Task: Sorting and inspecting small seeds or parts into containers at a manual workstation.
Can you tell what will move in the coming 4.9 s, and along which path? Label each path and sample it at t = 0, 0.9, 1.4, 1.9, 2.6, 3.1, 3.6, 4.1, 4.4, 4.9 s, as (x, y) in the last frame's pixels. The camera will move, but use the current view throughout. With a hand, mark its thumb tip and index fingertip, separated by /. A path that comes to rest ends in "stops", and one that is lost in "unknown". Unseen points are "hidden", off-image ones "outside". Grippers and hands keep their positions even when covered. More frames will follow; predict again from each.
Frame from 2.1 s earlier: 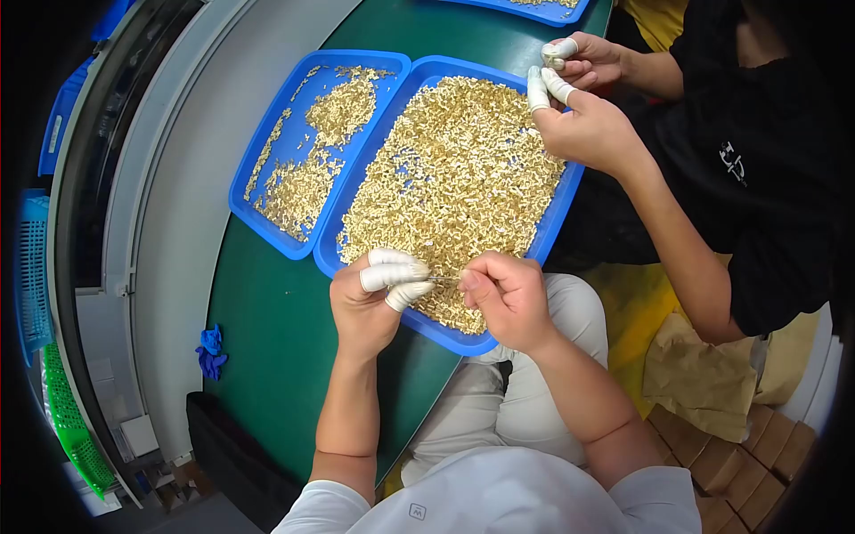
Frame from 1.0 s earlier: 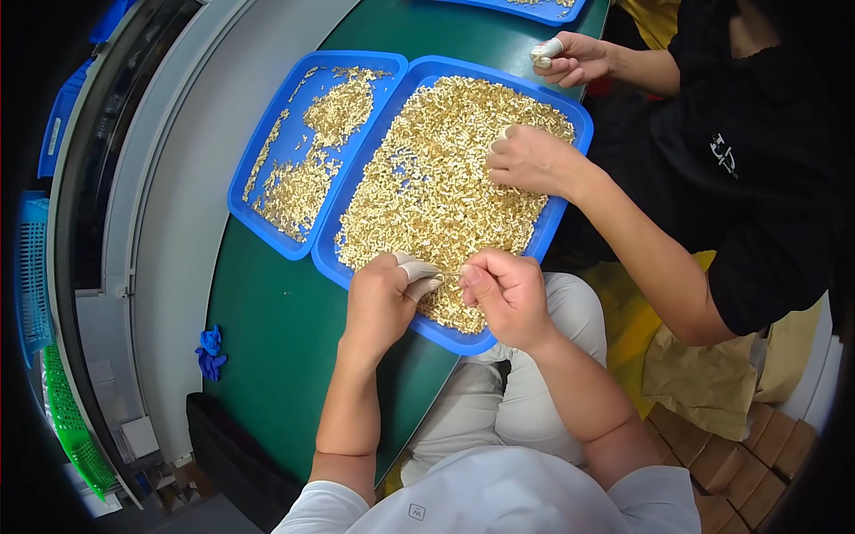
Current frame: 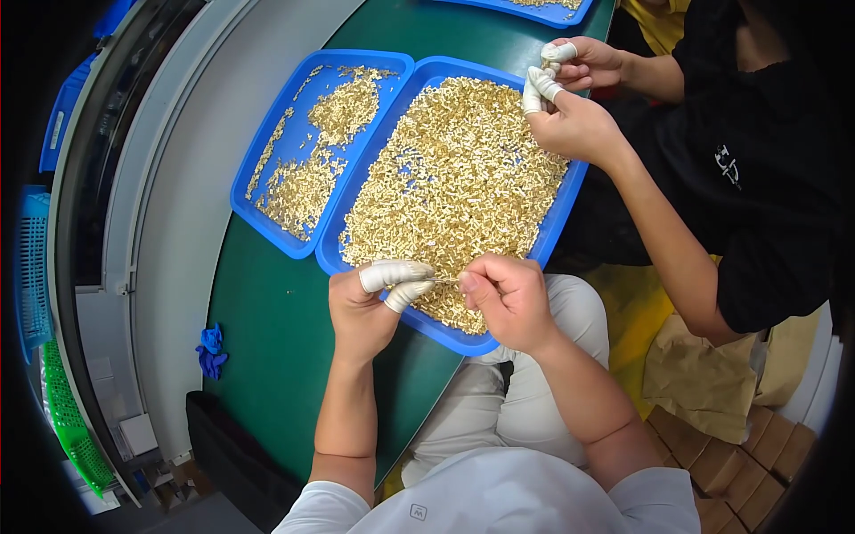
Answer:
left hand: (423, 283)/(419, 269) (431, 283)/(430, 269) (429, 285)/(420, 272) (443, 293)/(435, 279) (414, 282)/(407, 271) (451, 302)/(441, 266) (414, 284)/(410, 276) (357, 360)/(338, 338) (411, 409)/(379, 377) (423, 421)/(377, 382)

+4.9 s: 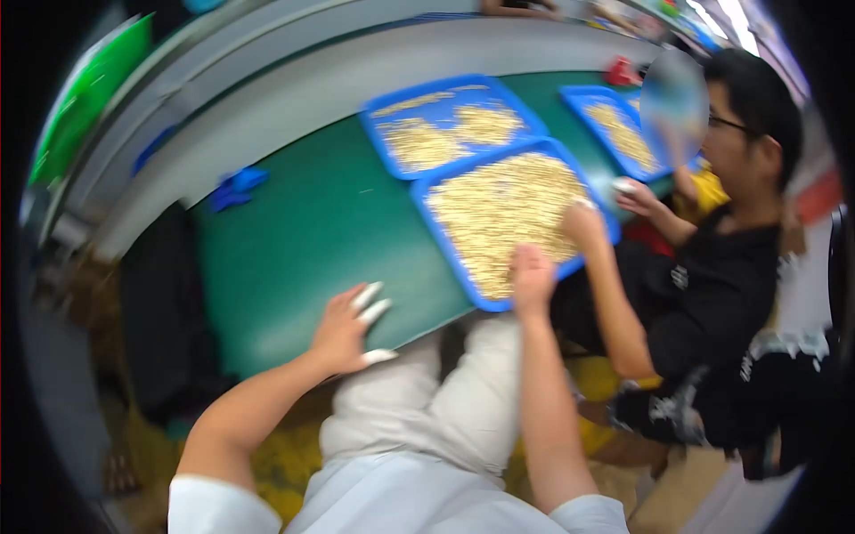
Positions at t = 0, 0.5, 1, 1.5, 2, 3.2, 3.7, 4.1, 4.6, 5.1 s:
left hand: (392, 357)/(384, 301) (379, 369)/(378, 329) (378, 373)/(383, 339) (483, 318)/(494, 292) (512, 265)/(514, 263) (495, 260)/(499, 244) (495, 272)/(506, 255) (497, 261)/(499, 262) (493, 259)/(496, 260) (524, 226)/(527, 222)
right hand: (521, 243)/(514, 256) (531, 278)/(520, 289) (523, 284)/(518, 293) (546, 252)/(537, 264) (557, 251)/(548, 260) (560, 265)/(550, 274) (550, 269)/(541, 279) (551, 268)/(543, 277) (549, 269)/(540, 278) (554, 254)/(543, 263)

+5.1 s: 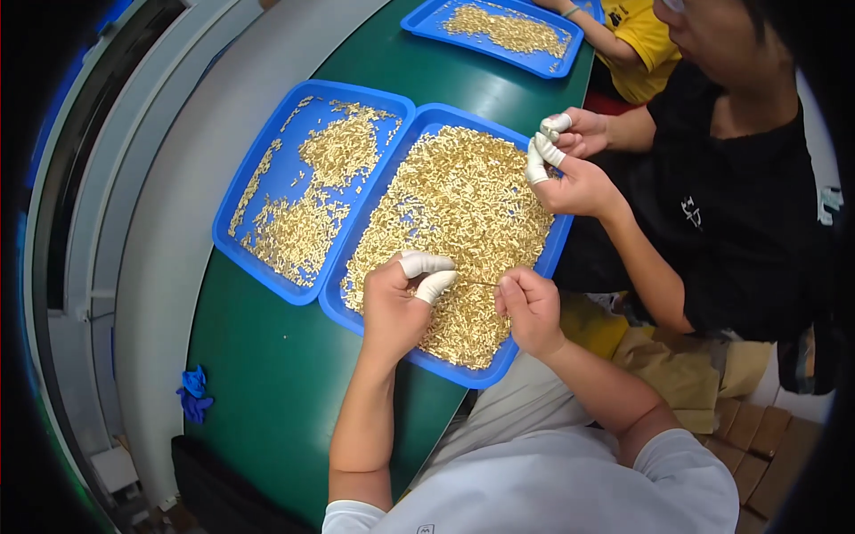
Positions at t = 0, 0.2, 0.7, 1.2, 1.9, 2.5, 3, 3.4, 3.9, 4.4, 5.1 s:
thin metal needle: (478, 283) (476, 290) (476, 297) (477, 298) (466, 309) (479, 298) (472, 301) (470, 299) (482, 296) (479, 294) (475, 300)
pinch of small gold tubes: (456, 271) (448, 288) (462, 295) (466, 304) (451, 316) (460, 299) (460, 302) (458, 300) (432, 305) (457, 291) (466, 300)
left hand: (449, 276)/(450, 268) (440, 285)/(441, 281) (460, 301)/(457, 290) (468, 314)/(463, 290) (476, 318)/(463, 293) (452, 304)/(452, 293) (451, 306)/(453, 296) (453, 305)/(449, 293) (459, 316)/(451, 286) (451, 302)/(453, 289) (456, 303)/(458, 292)
right hand: (505, 278)/(499, 292) (501, 282)/(496, 297) (493, 290)/(491, 303) (489, 292)/(486, 306) (484, 298)/(486, 310) (500, 287)/(496, 305) (484, 297)/(487, 305) (484, 295)/(487, 304) (496, 288)/(493, 303) (498, 286)/(494, 302) (488, 292)/(489, 306)

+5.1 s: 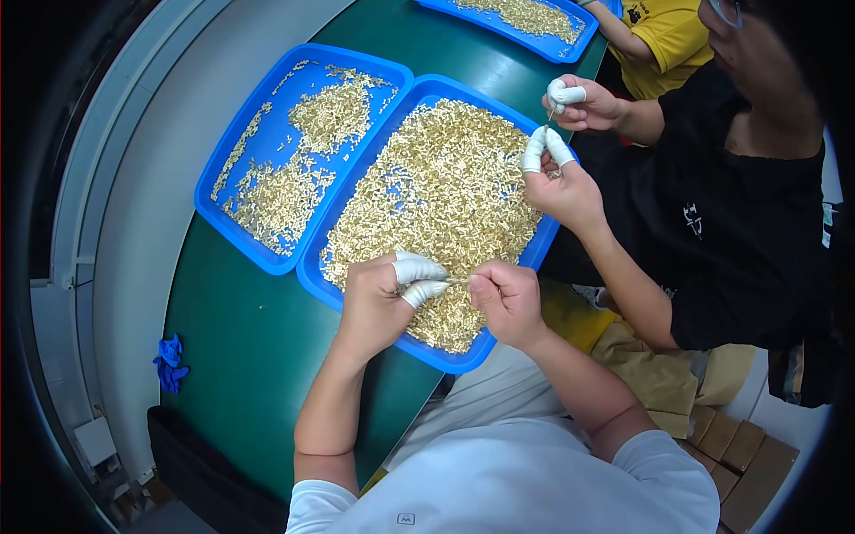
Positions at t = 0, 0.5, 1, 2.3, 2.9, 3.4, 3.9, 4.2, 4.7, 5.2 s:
pinch of small gold tubes: (449, 280) (450, 281) (344, 225) hidden hidden hidden hidden hidden hidden hidden
left hand: (439, 282)/(441, 271) (447, 286)/(442, 275) (360, 237)/(349, 218) (438, 293)/(432, 274) (436, 295)/(434, 287) (434, 284)/(435, 273) (437, 284)/(440, 269) (435, 280)/(438, 268) (437, 285)/(436, 271) (434, 283)/(435, 275)
right hand: (473, 273)/(473, 287) (472, 273)/(472, 287) (479, 266)/(476, 284) (497, 265)/(493, 282) (485, 269)/(480, 285) (480, 270)/(477, 287) stops

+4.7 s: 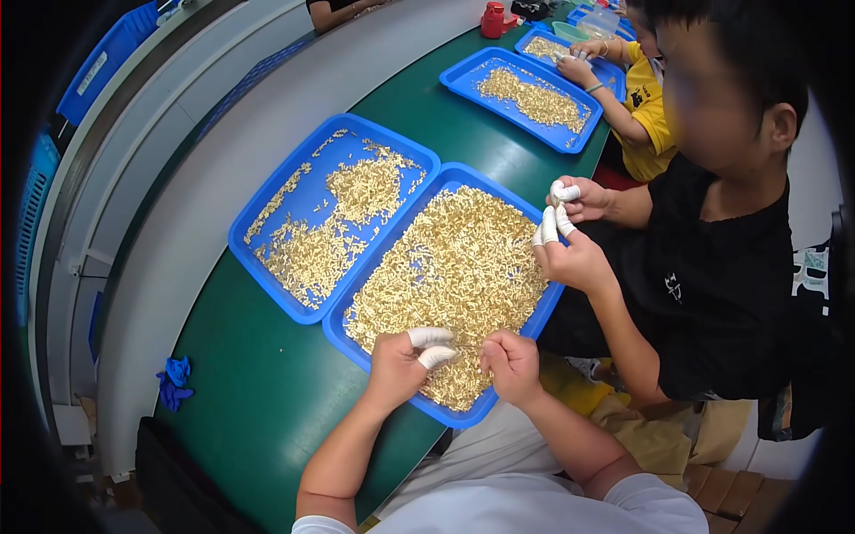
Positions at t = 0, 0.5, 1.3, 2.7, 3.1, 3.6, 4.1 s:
left hand: (448, 348)/(449, 337) (447, 346)/(448, 339) (449, 352)/(439, 317) (452, 351)/(453, 334) (450, 349)/(448, 336) (452, 360)/(452, 340) (453, 355)/(450, 347)

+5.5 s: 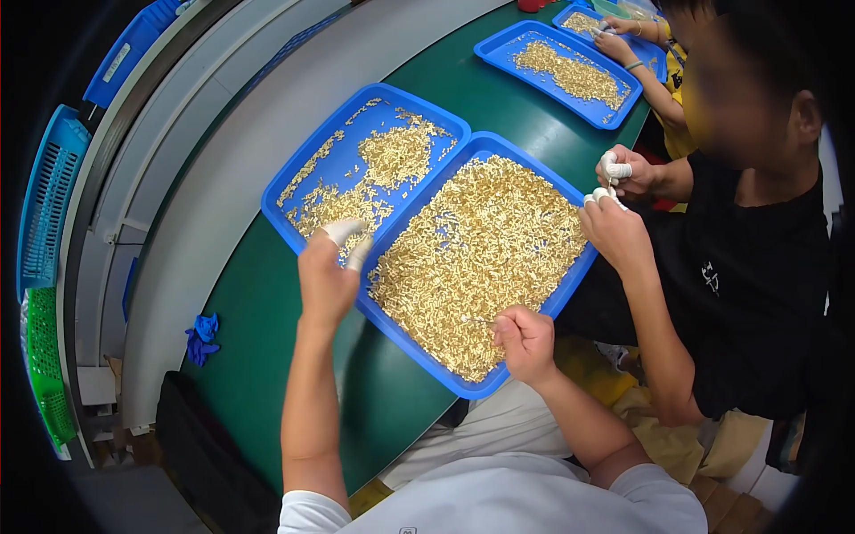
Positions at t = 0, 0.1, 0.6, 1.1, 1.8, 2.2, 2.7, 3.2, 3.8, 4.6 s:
left hand: (376, 243)/(367, 228) (372, 236)/(360, 217) (463, 323)/(462, 312) (458, 312)/(458, 306) (462, 315)/(464, 308) (464, 313)/(464, 307) (465, 310)/(466, 304) (459, 314)/(459, 308) (468, 317)/(471, 314) (460, 324)/(469, 312)

